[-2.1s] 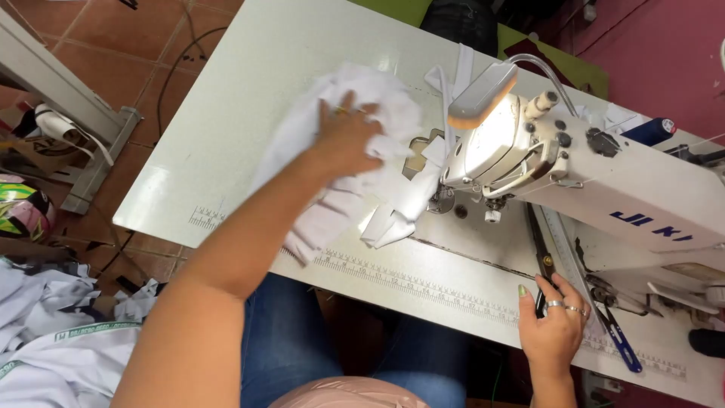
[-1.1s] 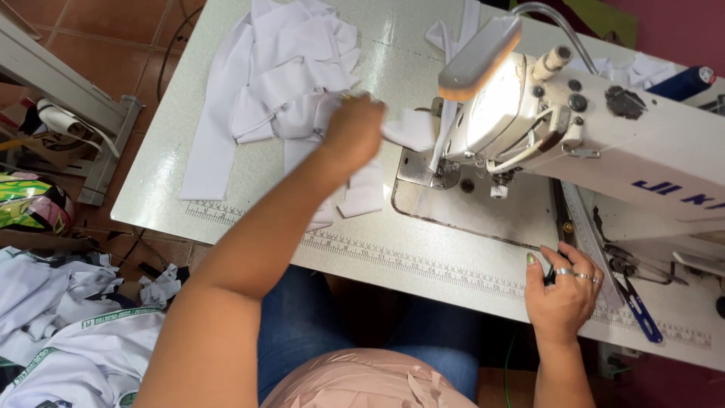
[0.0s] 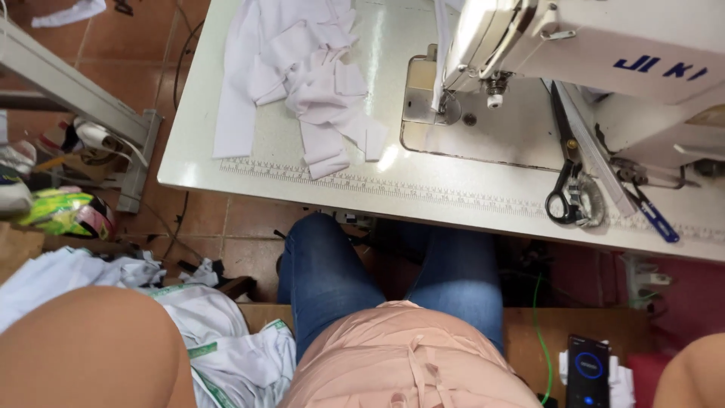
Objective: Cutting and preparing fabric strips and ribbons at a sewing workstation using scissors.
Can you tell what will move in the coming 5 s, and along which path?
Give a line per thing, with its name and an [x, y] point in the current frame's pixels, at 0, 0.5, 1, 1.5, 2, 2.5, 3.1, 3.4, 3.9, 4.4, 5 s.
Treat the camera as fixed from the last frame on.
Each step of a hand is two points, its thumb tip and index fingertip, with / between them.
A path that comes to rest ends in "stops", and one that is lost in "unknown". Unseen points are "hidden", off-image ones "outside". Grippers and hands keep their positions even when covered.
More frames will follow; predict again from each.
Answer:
long white fabric strip: hidden hidden hidden [364, 123] [382, 135] [376, 129] [385, 153] [389, 161] [392, 177] [377, 179] [381, 203]
large black tailor scissors: [570, 153] [570, 153] [570, 153] [570, 153] [570, 153] [569, 153] [551, 225] [491, 239] [463, 242] [435, 234] [559, 193]
left hand: [290, 111]/[295, 96] [307, 242]/[326, 222] [304, 174]/[316, 155] [373, 138]/[373, 133] [356, 132]/[361, 122] [333, 67]/[345, 58] [374, 122]/[385, 106] [383, 137]/[395, 120] [393, 169]/[405, 160] [388, 199]/[385, 198] [407, 163]/[405, 161]

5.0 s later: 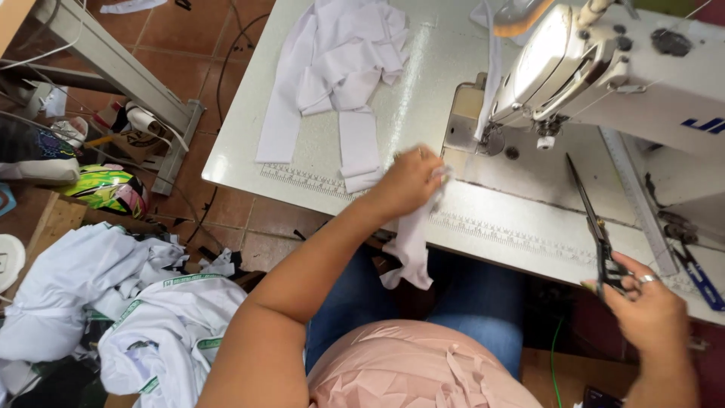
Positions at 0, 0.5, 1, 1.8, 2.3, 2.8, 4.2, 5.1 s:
long white fabric strip: [413, 227] [459, 239] [469, 243] [471, 225] [472, 215] [470, 220] [465, 213] [466, 213]
large black tailor scissors: [600, 240] [612, 199] stops
left hand: [445, 190]/[443, 188] [463, 228]/[469, 232] [457, 217]/[458, 214] [480, 167]/[483, 167] [482, 163]/[486, 158] [483, 161]/[483, 158] [481, 184]/[484, 151] [482, 181]/[486, 148]
right hand: [595, 288]/[616, 256] [534, 237]/[524, 213] [479, 257]/[476, 264] [461, 279]/[467, 282] [455, 276]/[459, 275] [454, 282]/[456, 281] [446, 271]/[444, 270] [445, 273]/[445, 273]

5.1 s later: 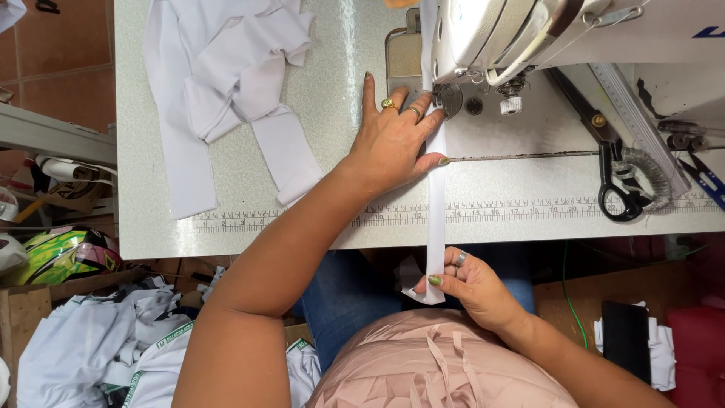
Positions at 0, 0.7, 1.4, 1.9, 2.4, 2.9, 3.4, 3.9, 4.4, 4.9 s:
left hand: [445, 158]/[440, 114] [448, 178]/[442, 121] [447, 181]/[440, 124] stops

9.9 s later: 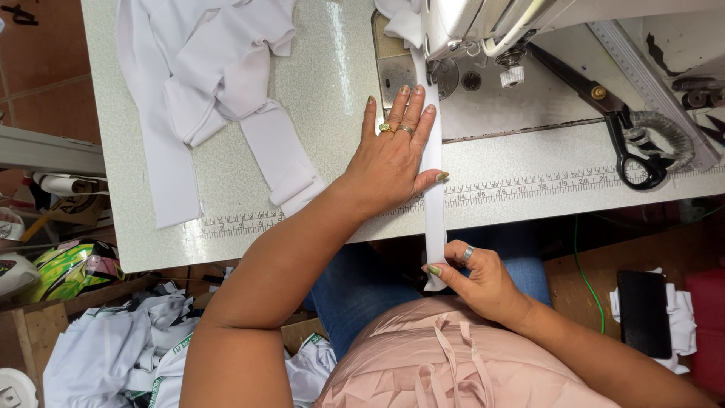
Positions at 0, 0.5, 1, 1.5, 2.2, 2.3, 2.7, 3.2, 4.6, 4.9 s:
long white fabric strip: [434, 195] [433, 195] [434, 193] [432, 194] [432, 192] [433, 193] [431, 193] [433, 163] [432, 158] [431, 153]
right hand: [431, 265]/[429, 263] [428, 265]/[423, 261] [442, 263]/[435, 257] [427, 266]/[428, 261] [420, 266]/[419, 263] [421, 265]/[420, 262] [425, 266]/[424, 261] [432, 261]/[432, 257] [437, 254]/[432, 252] [442, 237]/[435, 226]

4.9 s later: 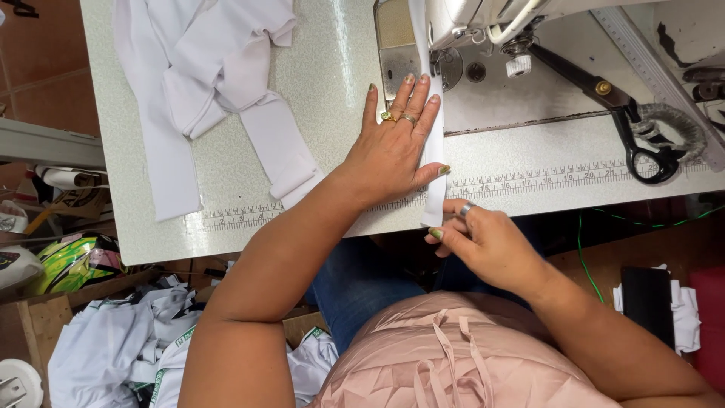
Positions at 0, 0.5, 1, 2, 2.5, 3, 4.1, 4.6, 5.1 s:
long white fabric strip: [434, 145] [434, 142] [435, 139] [436, 131] [433, 112] [429, 92] [428, 57] [419, 7] outside
left hand: [447, 168]/[436, 96] [445, 165]/[433, 96] [447, 164]/[435, 94] [445, 164]/[436, 100] [437, 141]/[434, 88] [416, 151]/[425, 155] [386, 101]/[430, 87] unknown
right hand: [444, 231]/[437, 219] [449, 206]/[460, 172] [447, 212]/[443, 205] [439, 228]/[434, 216] [447, 184]/[435, 176] [452, 184]/[438, 166] [471, 106]/[446, 88] unknown

